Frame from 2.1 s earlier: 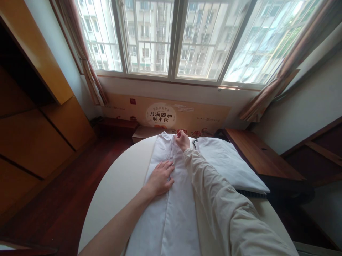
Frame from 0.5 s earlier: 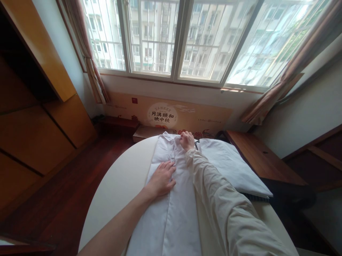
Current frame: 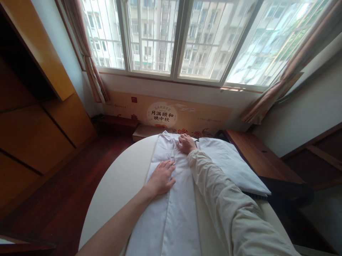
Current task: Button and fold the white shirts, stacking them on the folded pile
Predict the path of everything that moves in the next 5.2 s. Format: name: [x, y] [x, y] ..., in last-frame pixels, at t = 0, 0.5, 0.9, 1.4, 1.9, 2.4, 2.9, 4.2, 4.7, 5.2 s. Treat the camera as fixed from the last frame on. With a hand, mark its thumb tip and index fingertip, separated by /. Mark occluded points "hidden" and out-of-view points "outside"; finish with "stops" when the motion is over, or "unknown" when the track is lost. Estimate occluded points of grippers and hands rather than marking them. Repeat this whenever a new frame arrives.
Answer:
white button-up shirt: [172, 189] [171, 190] [170, 189] [169, 190] [168, 197] [168, 203] [173, 206] [171, 173] [170, 166] [171, 165]
left hand: [174, 179]/[178, 169] [173, 179]/[178, 169] [173, 178]/[178, 168] [173, 176]/[176, 162] [156, 207]/[165, 187] [135, 209]/[144, 210] [149, 204]/[147, 207] [156, 175]/[156, 176] [157, 157]/[153, 161] [156, 152]/[153, 155]
right hand: [177, 142]/[178, 142] [176, 145]/[175, 139] [177, 144]/[178, 137] [174, 169]/[175, 157] [191, 226]/[183, 202] [197, 226]/[188, 220] [202, 213]/[199, 214] unknown

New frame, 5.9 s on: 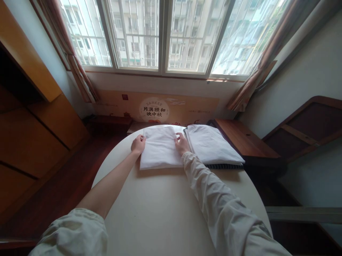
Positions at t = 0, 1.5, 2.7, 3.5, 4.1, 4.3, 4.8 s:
white button-up shirt: [160, 148] [160, 149] [165, 163] stops
left hand: [145, 139]/[145, 140] [159, 164]/[160, 150] [165, 148]/[163, 140] [160, 160]/[158, 149] [153, 178]/[160, 162] [142, 190]/[153, 173] [142, 177]/[147, 177]
right hand: [176, 140]/[175, 135] [164, 158]/[166, 147] [170, 147]/[174, 140] [174, 165]/[179, 153] [185, 176]/[181, 162] [187, 194]/[181, 171] [186, 194]/[179, 181]

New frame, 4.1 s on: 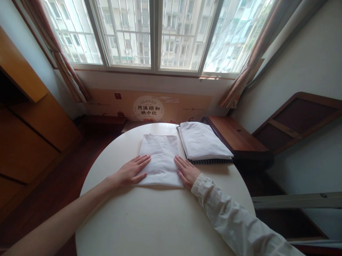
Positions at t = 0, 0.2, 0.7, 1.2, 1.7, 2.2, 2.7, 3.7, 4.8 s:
white button-up shirt: [159, 161] [159, 161] [159, 158] [158, 152] [158, 152] [156, 159] stops
left hand: [146, 176]/[153, 160] [135, 188]/[146, 170] [134, 175]/[139, 175] [143, 170]/[143, 162] [144, 127]/[143, 129] [151, 152]/[150, 141] [141, 164]/[146, 154] [141, 167]/[135, 173] [138, 186]/[148, 174]
right hand: [178, 172]/[174, 159] [179, 189]/[174, 168] [179, 190]/[171, 177] [177, 161]/[175, 162] [175, 117]/[173, 123] [165, 148]/[167, 137] [170, 163]/[168, 152] [174, 170]/[173, 168] [179, 170]/[173, 168]

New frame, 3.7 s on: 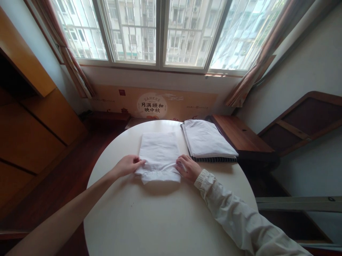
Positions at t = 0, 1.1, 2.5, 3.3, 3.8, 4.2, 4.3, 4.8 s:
left hand: [144, 162]/[138, 168] [142, 180]/[151, 169] [141, 178]/[147, 174] [141, 160]/[141, 159] [147, 115]/[148, 122] [149, 132]/[148, 140] [152, 136]/[148, 141] [147, 139]/[144, 144]
right hand: [177, 167]/[176, 165] [182, 167]/[176, 165] [181, 180]/[175, 165] [181, 174]/[176, 166] [180, 120]/[179, 126] [174, 137]/[176, 141] [174, 140]/[175, 142] unknown

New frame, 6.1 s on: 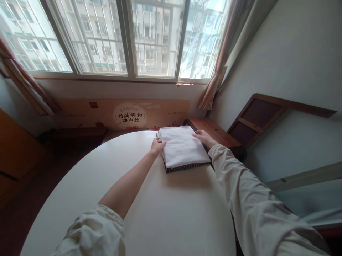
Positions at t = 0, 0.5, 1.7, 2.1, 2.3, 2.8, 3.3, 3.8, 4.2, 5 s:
white button-up shirt: [182, 146] [180, 147] [182, 145] [182, 145] [182, 145] [182, 145] [182, 145] [182, 145] [182, 145] [174, 148]
left hand: [167, 140]/[161, 137] [181, 146]/[180, 138] [142, 176]/[139, 163] [139, 187]/[141, 170] [140, 190]/[141, 170] [140, 190]/[141, 170] [140, 191]/[141, 170] [140, 190]/[141, 170] [131, 177]/[131, 178] [129, 173]/[129, 169]
right hand: [192, 133]/[195, 132] [181, 142]/[180, 135] [167, 168]/[167, 151] [148, 187]/[146, 170] [148, 186]/[146, 170] unknown

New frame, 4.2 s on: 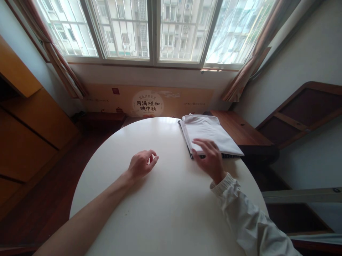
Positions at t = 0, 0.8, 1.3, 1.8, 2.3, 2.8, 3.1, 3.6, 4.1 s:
white button-up shirt: [209, 134] [203, 135] [183, 149] [182, 154] [176, 148] [176, 151] [175, 151] [161, 150] [163, 154]
left hand: [158, 158]/[156, 159] [156, 153]/[155, 150] [160, 164]/[160, 151] [153, 157]/[152, 159] [152, 153]/[154, 152] [169, 164]/[162, 160] [169, 161]/[163, 161] [140, 142]/[137, 144] [168, 160]/[167, 152]
right hand: [194, 150]/[193, 142] [196, 149]/[194, 150] [177, 167]/[173, 166] [194, 150]/[196, 150] [199, 139]/[200, 141] [217, 148]/[217, 149] [189, 157]/[186, 146] [182, 167]/[192, 172] [184, 162]/[189, 157]

